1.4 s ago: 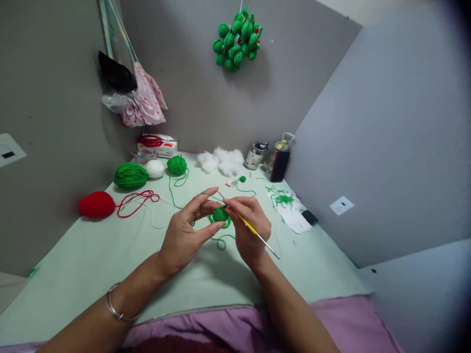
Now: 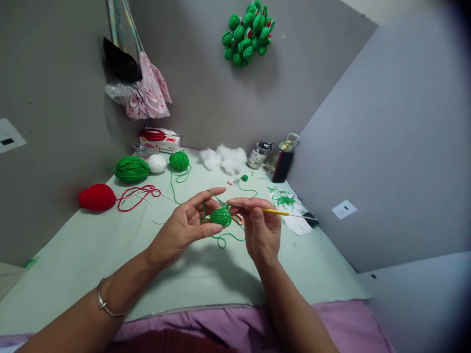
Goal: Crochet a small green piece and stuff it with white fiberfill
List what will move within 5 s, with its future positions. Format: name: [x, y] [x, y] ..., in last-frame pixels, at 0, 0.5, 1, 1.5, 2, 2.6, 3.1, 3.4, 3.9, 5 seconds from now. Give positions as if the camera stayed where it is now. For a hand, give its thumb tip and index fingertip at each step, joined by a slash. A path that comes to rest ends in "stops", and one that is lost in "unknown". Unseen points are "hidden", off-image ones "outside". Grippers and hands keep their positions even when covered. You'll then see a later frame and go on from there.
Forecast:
yellow-handled crochet hook: [269, 211] [272, 221] [272, 204] [274, 215] [243, 262] [273, 217] [261, 207] [258, 241] [273, 206] [261, 201]
left hand: [225, 227]/[225, 189] [222, 222]/[222, 187] [223, 229]/[229, 192] [224, 235]/[233, 201] [225, 218]/[225, 190] [218, 222]/[225, 188] [219, 226]/[227, 194] [227, 224]/[233, 197] [216, 220]/[228, 197] [225, 229]/[230, 197]
right hand: [253, 206]/[244, 205] [249, 208]/[239, 207] [257, 206]/[245, 209] [250, 219]/[238, 222] [229, 227]/[219, 226] [248, 213]/[242, 212] [243, 209]/[234, 210] [233, 218]/[228, 211] [254, 204]/[247, 206] [249, 203]/[240, 208]

